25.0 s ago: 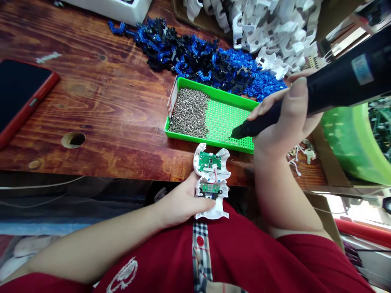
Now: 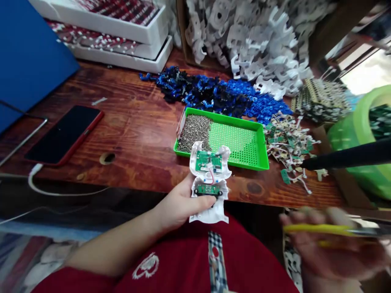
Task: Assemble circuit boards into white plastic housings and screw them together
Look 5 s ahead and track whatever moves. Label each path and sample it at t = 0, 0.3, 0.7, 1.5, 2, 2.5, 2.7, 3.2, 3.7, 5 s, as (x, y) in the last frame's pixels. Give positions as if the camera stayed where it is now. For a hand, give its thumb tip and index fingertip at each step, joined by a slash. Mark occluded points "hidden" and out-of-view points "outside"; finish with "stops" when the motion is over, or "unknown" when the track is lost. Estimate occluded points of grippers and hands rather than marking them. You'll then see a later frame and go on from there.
white plastic housing with green circuit boards: (210, 181) (208, 186) (203, 183) (196, 178) (192, 178) (190, 178) (188, 176) (190, 177) (191, 177) (199, 186)
yellow-handled pliers: (339, 231) (260, 240) (251, 231) (227, 204) (228, 207) (226, 207) (224, 206) (229, 204) (228, 201) hidden
left hand: (218, 199)/(216, 176) (215, 211)/(217, 183) (211, 204)/(210, 177) (205, 203)/(204, 172) (206, 207)/(210, 188) (206, 204)/(206, 183) (206, 201)/(209, 182) (209, 201)/(206, 178) (207, 200)/(205, 175) (209, 209)/(206, 178)
right hand: (352, 247)/(311, 241) (279, 251)/(262, 252) (267, 280)/(234, 232) (232, 214)/(231, 188) (233, 216)/(230, 190) (231, 214)/(231, 193) (229, 214)/(230, 188) (234, 212)/(234, 186) (235, 209)/(233, 184) unknown

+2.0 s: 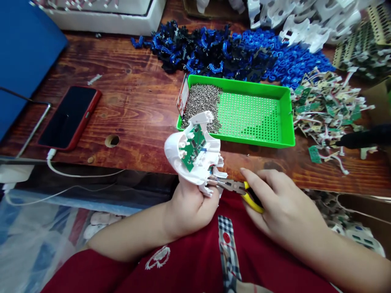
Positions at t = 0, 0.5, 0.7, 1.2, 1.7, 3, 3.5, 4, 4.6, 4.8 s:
white plastic housing with green circuit boards: (199, 158) (196, 158) (192, 156) (195, 157) (197, 157) (207, 167) (210, 166) stops
yellow-handled pliers: (240, 188) (237, 188) (236, 187) (241, 186) (240, 183) hidden hidden (243, 189) (241, 186) (282, 182)
left hand: (215, 188)/(219, 168) (215, 185)/(214, 164) (215, 183)/(218, 162) (217, 183)/(214, 158) (216, 182)/(212, 154) (218, 191)/(214, 158) (223, 192)/(220, 158) (223, 193)/(222, 162) (218, 193)/(217, 166) (216, 191)/(218, 167)

